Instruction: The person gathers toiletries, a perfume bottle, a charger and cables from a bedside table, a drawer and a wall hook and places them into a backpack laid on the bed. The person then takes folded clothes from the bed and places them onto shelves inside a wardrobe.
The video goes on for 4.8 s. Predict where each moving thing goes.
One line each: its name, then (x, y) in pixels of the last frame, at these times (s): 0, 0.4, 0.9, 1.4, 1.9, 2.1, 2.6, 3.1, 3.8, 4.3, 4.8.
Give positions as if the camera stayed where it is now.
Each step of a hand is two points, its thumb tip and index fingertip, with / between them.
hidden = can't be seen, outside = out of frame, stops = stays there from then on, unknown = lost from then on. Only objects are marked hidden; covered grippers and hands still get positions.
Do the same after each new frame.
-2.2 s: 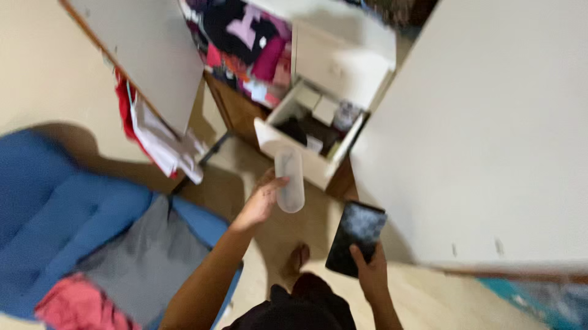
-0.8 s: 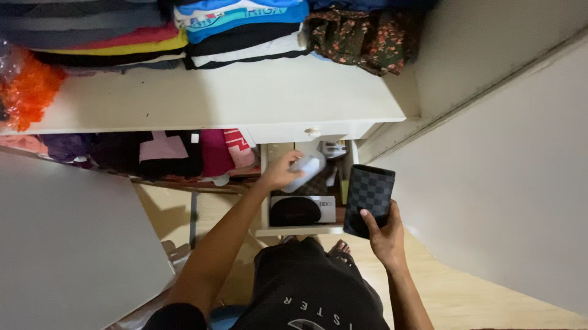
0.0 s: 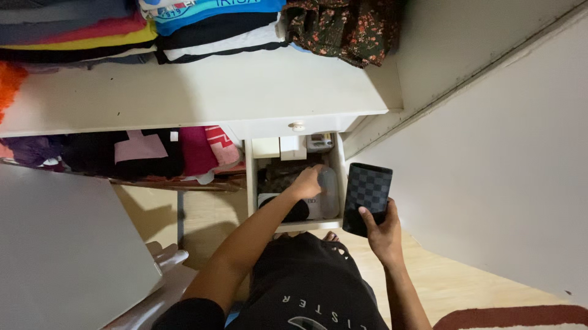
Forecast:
black checkered wallet: (367, 199) (347, 184) (287, 176) (277, 174) (287, 171) stops
left hand: (330, 194)/(324, 164) (323, 194)/(314, 159) (275, 198)/(278, 190) (283, 191)/(280, 175) (294, 191)/(297, 174) (341, 219)/(349, 202) outside outside outside outside outside
right hand: (361, 207)/(373, 201) (343, 193)/(359, 179) (288, 171)/(281, 159) (285, 167)/(279, 156) (305, 175)/(304, 159) (370, 220)/(378, 206) outside outside outside outside outside

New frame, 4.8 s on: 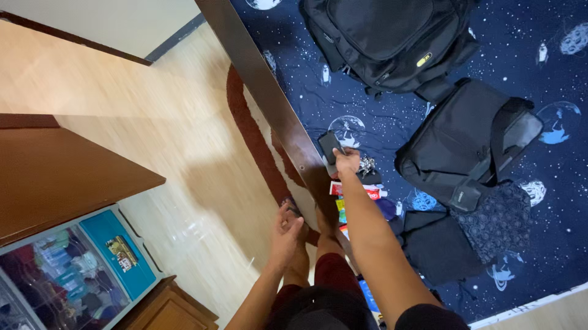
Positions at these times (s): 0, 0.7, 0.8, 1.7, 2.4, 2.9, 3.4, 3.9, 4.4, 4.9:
small black case: (331, 147) (229, 262) (211, 311) outside outside outside outside outside outside hidden
left hand: (300, 220)/(289, 204) (220, 280)/(205, 270) (205, 314)/(197, 307) outside outside outside outside outside outside outside
right hand: (333, 148)/(346, 148) (237, 272)/(226, 251) (223, 327)/(201, 308) outside outside outside outside outside outside outside

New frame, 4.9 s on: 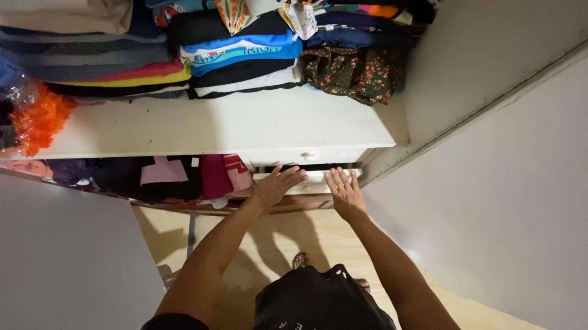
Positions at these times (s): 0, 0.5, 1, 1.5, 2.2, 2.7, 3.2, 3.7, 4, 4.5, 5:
white wardrobe drawer: (306, 178) (306, 181) (324, 191) hidden hidden hidden hidden hidden hidden hidden hidden
left hand: (287, 183)/(305, 175) (286, 169)/(304, 163) (316, 204)/(299, 177) outside outside outside outside outside outside outside outside
right hand: (337, 191)/(328, 172) (340, 188)/(327, 165) (363, 262)/(376, 234) outside outside outside outside outside outside outside outside

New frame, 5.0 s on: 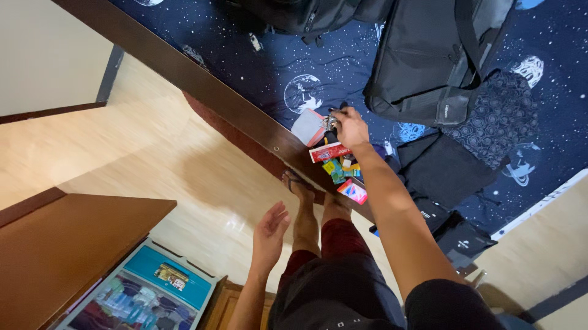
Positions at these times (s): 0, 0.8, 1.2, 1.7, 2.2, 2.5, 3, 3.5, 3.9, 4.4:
bunch of keys on carabiner: (332, 123) (330, 134) (302, 189) (249, 183) (229, 96) (224, 52) outside outside outside outside
black backpack: (308, 11) (308, 11) (308, 11) (308, 11) outside outside (286, 27) (281, 5) (285, 24) (283, 28)
left hand: (287, 218)/(282, 203) (306, 220)/(301, 203) (301, 220)/(283, 184) (252, 178)/(257, 175) (229, 64)/(227, 77) (231, 17)/(222, 35) outside outside outside outside
right hand: (337, 124)/(333, 113) (338, 132)/(340, 129) (314, 197)/(315, 191) (254, 172)/(254, 164) (316, 14)/(338, 23) (316, 15)/(348, 23) (299, 96)/(335, 108) outside outside outside

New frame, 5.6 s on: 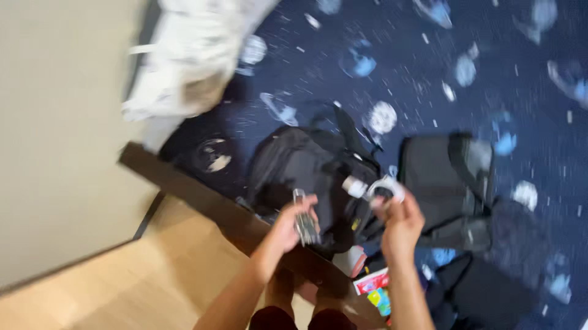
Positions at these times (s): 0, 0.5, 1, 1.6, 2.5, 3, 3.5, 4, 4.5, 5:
bunch of keys on carabiner: (305, 222) outside outside outside outside outside outside outside outside outside
white charger with coiled cable: (374, 189) outside outside outside outside outside outside outside outside outside
left hand: (305, 205)/(315, 201) outside outside outside outside outside outside outside outside outside
right hand: (395, 199)/(392, 187) outside outside outside outside outside outside outside outside outside

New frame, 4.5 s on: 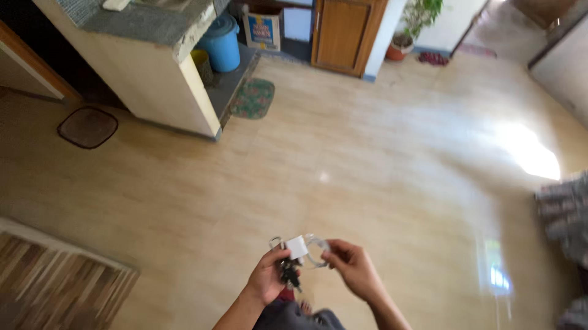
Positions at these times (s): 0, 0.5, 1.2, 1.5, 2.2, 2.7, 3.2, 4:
bunch of keys on carabiner: (288, 269) (304, 112) (318, 11) outside outside outside outside outside
white charger with coiled cable: (309, 249) (320, 100) outside outside outside outside outside outside
left hand: (287, 250)/(293, 246) (304, 98)/(310, 102) (314, 1)/(322, 6) outside outside outside outside outside
right hand: (324, 253)/(320, 245) (330, 95)/(329, 97) outside outside outside outside outside outside

